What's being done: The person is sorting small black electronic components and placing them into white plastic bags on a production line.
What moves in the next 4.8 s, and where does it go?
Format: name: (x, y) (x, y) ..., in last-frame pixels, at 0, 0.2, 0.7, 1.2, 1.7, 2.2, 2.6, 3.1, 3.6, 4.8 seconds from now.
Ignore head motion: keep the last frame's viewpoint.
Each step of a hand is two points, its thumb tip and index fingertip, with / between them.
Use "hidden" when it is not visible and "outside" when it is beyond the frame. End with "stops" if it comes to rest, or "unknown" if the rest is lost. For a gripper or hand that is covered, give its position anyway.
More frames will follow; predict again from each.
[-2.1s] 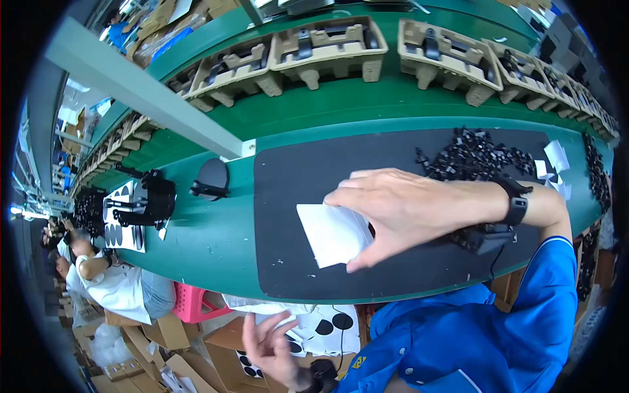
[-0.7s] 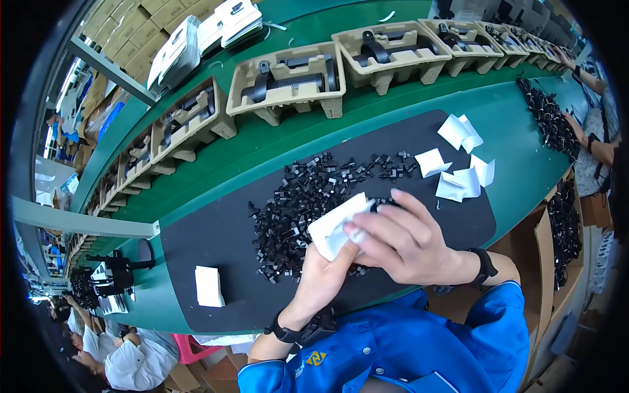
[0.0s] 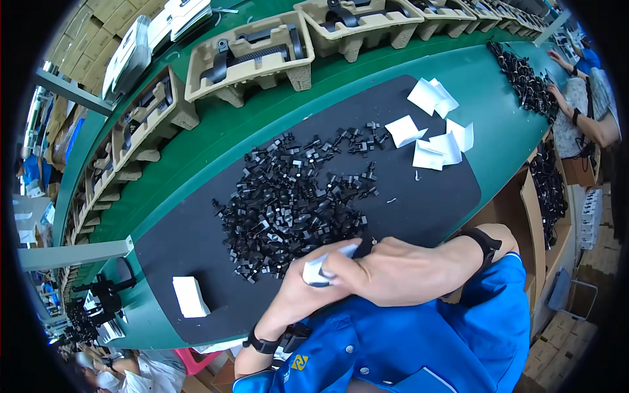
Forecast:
stack of white bags: (324, 263) (292, 237) (278, 241) (305, 292) (312, 290) (263, 291) (288, 287) (299, 235) (293, 261) (211, 142)
white bag: (320, 273) (300, 247) (287, 250) (317, 307) (315, 305) (320, 282) (352, 261) (345, 252) (349, 262) (497, 0)
small black components: hidden (390, 131) (385, 127) (312, 305) hidden hidden hidden hidden hidden hidden
left hand: (355, 292)/(355, 248) (332, 251)/(318, 214) (323, 249)/(303, 208) (330, 305)/(327, 253) (328, 321)/(343, 262) (305, 294)/(276, 246) (323, 276)/(295, 237) (323, 244)/(311, 201) (334, 265)/(304, 217) (244, 153)/(237, 131)
right hand: (360, 284)/(349, 267) (393, 151)/(397, 138) (390, 142)/(388, 128) (364, 311)/(341, 301) (357, 311)/(358, 299) (328, 302)/(301, 255) (361, 265)/(362, 258) (373, 234)/(352, 237) (365, 265)/(352, 241) (502, 2)/(507, 4)

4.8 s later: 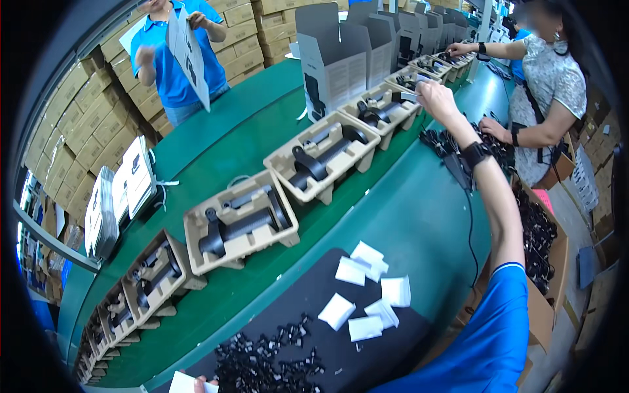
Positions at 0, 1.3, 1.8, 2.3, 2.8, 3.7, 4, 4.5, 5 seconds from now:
stack of white bags: (187, 384) (275, 388) outside outside outside outside outside outside outside
small black components: hidden hidden hidden hidden (286, 371) outside hidden hidden hidden
left hand: (207, 387)/(199, 375) (289, 392)/(293, 376) outside outside outside outside outside outside outside
right hand: (416, 96)/(422, 94) outside/(271, 386) outside outside (285, 374)/(294, 366) outside outside outside outside

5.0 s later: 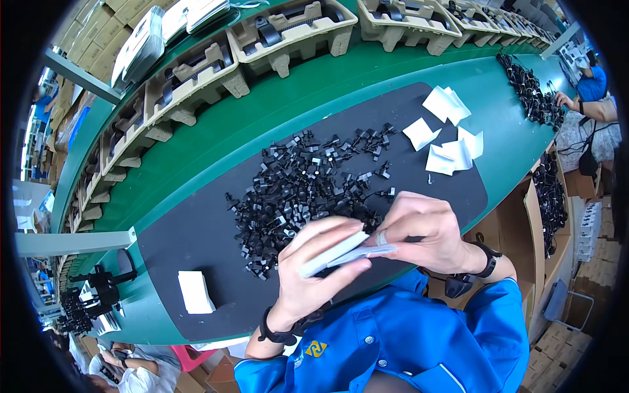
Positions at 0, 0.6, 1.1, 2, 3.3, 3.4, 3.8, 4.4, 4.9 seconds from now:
stack of white bags: (332, 253) (338, 206) (335, 227) (348, 122) (415, 120) (413, 129) (380, 193) (352, 236) (334, 223)
white bag: (364, 253) (370, 218) (373, 244) (515, 48) hidden hidden hidden hidden hidden
white bag: hidden hidden hidden hidden hidden hidden (401, 196) (371, 237) (343, 238)
left hand: (362, 258)/(359, 230) (354, 219)/(361, 202) (356, 244)/(357, 221) (377, 124)/(361, 121) (427, 120)/(419, 117) (433, 135)/(420, 124) (404, 209)/(409, 188) (384, 258)/(377, 215) (365, 243)/(360, 195)
right hand: (378, 252)/(377, 239) (388, 209)/(377, 193) (404, 238)/(383, 229) (530, 59)/(530, 59) (455, 150)/(447, 92) (437, 158)/(433, 95) (422, 226)/(423, 173) (411, 230)/(399, 208) (399, 145)/(394, 136)

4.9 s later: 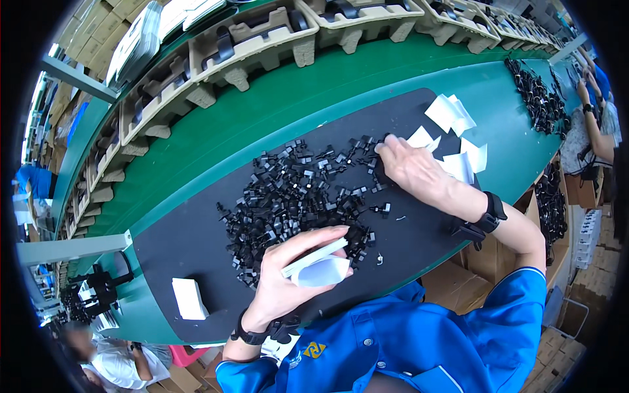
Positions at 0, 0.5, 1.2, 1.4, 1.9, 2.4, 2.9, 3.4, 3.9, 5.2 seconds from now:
stack of white bags: (314, 256) (326, 274) (325, 254) (301, 260) (328, 253) (336, 257) (413, 243) (362, 112) (350, 97) (359, 201)
white bag: (322, 272) (334, 290) (353, 255) (344, 258) (374, 275) (392, 276) (443, 256) (524, 18) (504, 16) hidden
small black components: (379, 157) (336, 297) hidden hidden hidden hidden hidden hidden hidden hidden
left hand: (346, 277)/(343, 230) (344, 290)/(352, 242) (351, 269)/(336, 204) (339, 267)/(306, 209) (349, 267)/(351, 224) (375, 271)/(351, 212) (429, 244)/(427, 217) (387, 108)/(361, 101) (370, 98)/(360, 103) (383, 227)/(367, 176)
right hand: (394, 163)/(389, 153) (384, 294)/(363, 285) (381, 271)/(380, 259) (382, 277)/(360, 253) (404, 266)/(392, 266) (432, 289)/(424, 266) (456, 247)/(452, 243) (527, 21)/(532, 26) (510, 17)/(510, 18) (398, 241)/(397, 209)

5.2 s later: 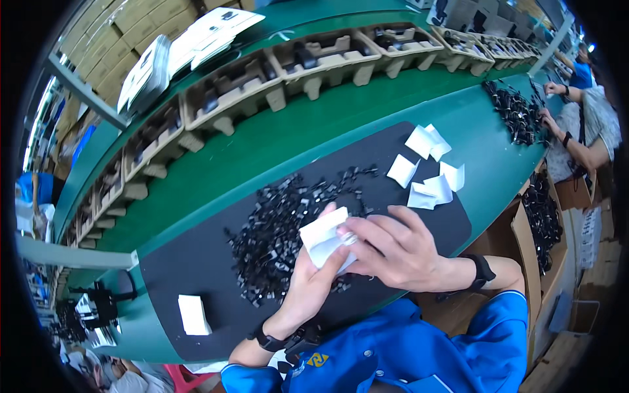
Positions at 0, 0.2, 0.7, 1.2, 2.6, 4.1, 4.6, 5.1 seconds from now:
stack of white bags: (322, 230) (321, 265) (319, 277) (298, 267) (304, 300) (297, 290) (335, 277) (267, 170)
white bag: (333, 251) (327, 274) (321, 282) (305, 278) (313, 315) (336, 282) (382, 276) (451, 23)
left hand: (342, 249)/(328, 210) (337, 279)/(328, 235) (346, 296)/(340, 246) (320, 284)/(303, 235) (326, 313)/(296, 257) (329, 292)/(279, 241) (356, 280)/(334, 246) (296, 171)/(272, 164)
right hand: (355, 260)/(347, 233) (346, 282)/(340, 263) (355, 281)/(343, 266) (368, 197)/(362, 189) (345, 310)/(345, 302) (351, 288)/(352, 270) (402, 269)/(399, 261) (454, 27)/(458, 29)

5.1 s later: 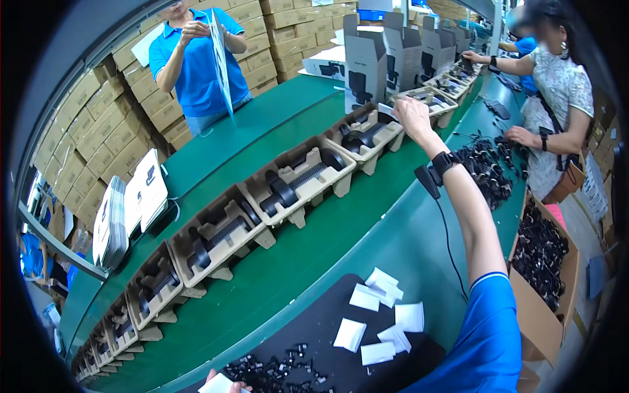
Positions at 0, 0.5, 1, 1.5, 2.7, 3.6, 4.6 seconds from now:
stack of white bags: (216, 385) (226, 372) (277, 392) outside outside outside outside
left hand: (237, 385)/(221, 374) (244, 370)/(229, 364) outside/(286, 379) outside outside outside outside
right hand: (393, 114)/(399, 113) (395, 115)/(402, 106) outside/(285, 381) outside outside outside outside

